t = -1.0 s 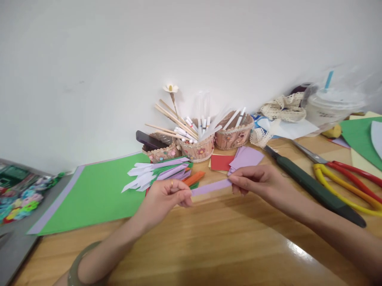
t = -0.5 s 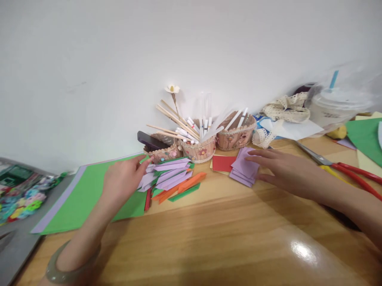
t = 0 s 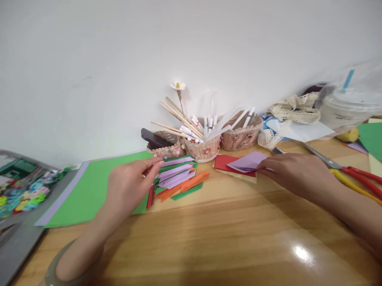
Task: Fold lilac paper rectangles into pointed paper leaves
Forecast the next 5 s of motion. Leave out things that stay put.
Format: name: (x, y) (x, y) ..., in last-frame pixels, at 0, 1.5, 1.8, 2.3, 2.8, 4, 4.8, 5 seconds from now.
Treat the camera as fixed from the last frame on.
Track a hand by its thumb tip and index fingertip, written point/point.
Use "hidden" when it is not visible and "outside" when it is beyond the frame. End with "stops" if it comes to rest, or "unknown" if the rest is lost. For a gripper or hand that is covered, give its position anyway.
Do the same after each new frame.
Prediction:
lilac paper rectangle: (249, 162) (220, 212) (219, 212) (218, 213) (217, 214) (217, 207) (212, 209) (211, 210)
left hand: (157, 162)/(160, 159) (204, 221)/(207, 230) (201, 221)/(204, 221) (199, 222)/(201, 225) (200, 220)/(205, 220) (207, 237)/(210, 219) (199, 212)/(215, 212) (192, 216)/(213, 204)
right hand: (264, 167)/(260, 173) (237, 202)/(242, 209) (232, 199)/(239, 206) (232, 200)/(240, 204) (232, 198)/(240, 202) (231, 240)/(210, 225) (230, 236)/(204, 227) (225, 235)/(200, 228)

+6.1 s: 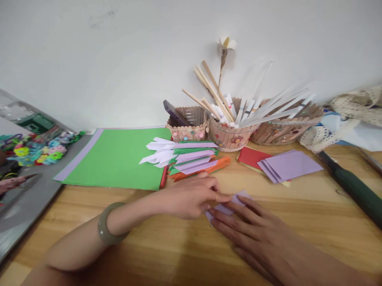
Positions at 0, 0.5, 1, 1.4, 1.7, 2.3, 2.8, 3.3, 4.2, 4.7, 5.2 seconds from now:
lilac paper rectangle: (229, 207) (234, 206) (233, 200) (234, 197) (230, 200) (229, 201) (227, 202) (231, 202) (234, 195) (238, 207) (244, 198)
left hand: (212, 203)/(236, 203) (215, 221)/(236, 206) (219, 212)/(231, 198) (217, 216)/(226, 203) (210, 230)/(216, 216) (209, 227)/(219, 214) (201, 236)/(208, 218) (191, 236)/(205, 219) (223, 232)/(238, 209) (229, 216)/(233, 221) (232, 216)/(228, 217)
right hand: (234, 246)/(209, 223) (259, 200)/(244, 193) (252, 226)/(234, 206) (249, 223)/(231, 204) (258, 211)/(244, 197) (250, 222)/(236, 208) (267, 210)/(249, 201) (266, 202)/(253, 197) (252, 213)/(250, 219) (254, 227)/(240, 227) (252, 220)/(250, 222)

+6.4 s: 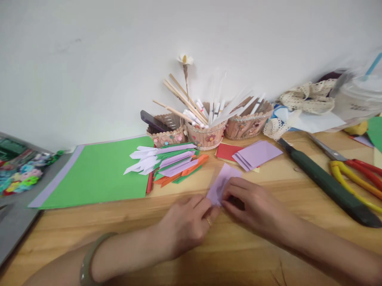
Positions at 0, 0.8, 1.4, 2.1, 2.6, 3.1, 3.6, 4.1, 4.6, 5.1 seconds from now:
lilac paper rectangle: (223, 185) (224, 195) (233, 211) (235, 214) (234, 213) (239, 218) (239, 220) stops
left hand: (213, 213)/(213, 212) (207, 207)/(208, 204) (213, 201)/(210, 202) (206, 212)/(215, 201) (209, 214)/(215, 203) (209, 210)/(216, 199) (209, 207)/(217, 199) (211, 203)/(214, 199) (209, 206)/(216, 198) (212, 207)/(218, 200)
right hand: (226, 197)/(226, 204) (238, 213)/(226, 213) (229, 200)/(222, 205) (229, 206)/(219, 201) (229, 204)/(219, 203) (227, 191)/(225, 193) (227, 189)/(222, 191) (233, 198)/(221, 195) (232, 199)/(219, 196) (229, 199)/(221, 200)

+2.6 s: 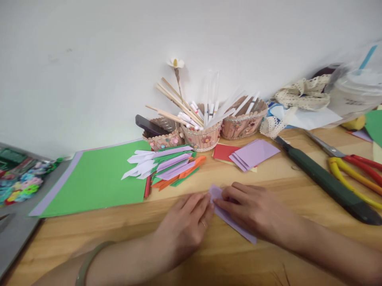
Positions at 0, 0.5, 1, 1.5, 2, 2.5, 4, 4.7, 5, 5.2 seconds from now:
lilac paper rectangle: (232, 214) (237, 220) (236, 221) (236, 223) (235, 223) (235, 223) (223, 225) (221, 193) (219, 192) (218, 192)
left hand: (207, 216)/(213, 205) (207, 213)/(214, 201) (207, 209)/(214, 201) (209, 205)/(212, 201) (206, 208)/(214, 200) (210, 209)/(216, 201) (208, 214)/(215, 202) (212, 220)/(218, 214) (212, 220)/(215, 217) (211, 220)/(211, 222)
right hand: (226, 206)/(217, 204) (224, 192)/(223, 194) (224, 190)/(220, 192) (230, 199)/(218, 196) (228, 201)/(217, 198) (226, 200)/(218, 201) (249, 215)/(249, 225) (232, 208)/(230, 214) (227, 205)/(227, 213) (227, 202)/(226, 209)

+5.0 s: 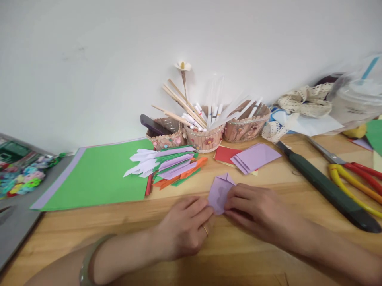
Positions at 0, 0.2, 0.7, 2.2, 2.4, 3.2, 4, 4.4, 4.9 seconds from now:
lilac paper rectangle: (220, 194) (219, 193) (219, 192) (232, 212) (235, 214) (231, 221) stops
left hand: (212, 221)/(215, 218) (211, 221)/(210, 223) (211, 221)/(220, 211) (210, 212)/(216, 206) (211, 211)/(217, 205) (208, 209)/(216, 203) (210, 209)/(216, 202) (211, 209)/(218, 204) (210, 210)/(219, 204)
right hand: (228, 206)/(227, 214) (227, 204)/(227, 211) (229, 204)/(230, 211) (231, 197)/(224, 203) (230, 192)/(227, 195) (228, 197)/(224, 200) (228, 206)/(228, 208) (229, 207)/(227, 209) (231, 207)/(228, 208)

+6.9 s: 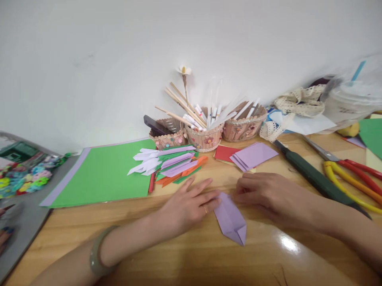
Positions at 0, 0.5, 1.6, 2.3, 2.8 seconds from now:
lilac paper rectangle: (230, 218) (218, 191) (214, 190) stops
left hand: (206, 209)/(221, 204) (207, 199)/(207, 197) (205, 197)/(204, 200) stops
right hand: (246, 199)/(244, 210) (239, 192)/(229, 190) (230, 190)/(229, 195) (228, 188)/(230, 194) (228, 188)/(232, 193)

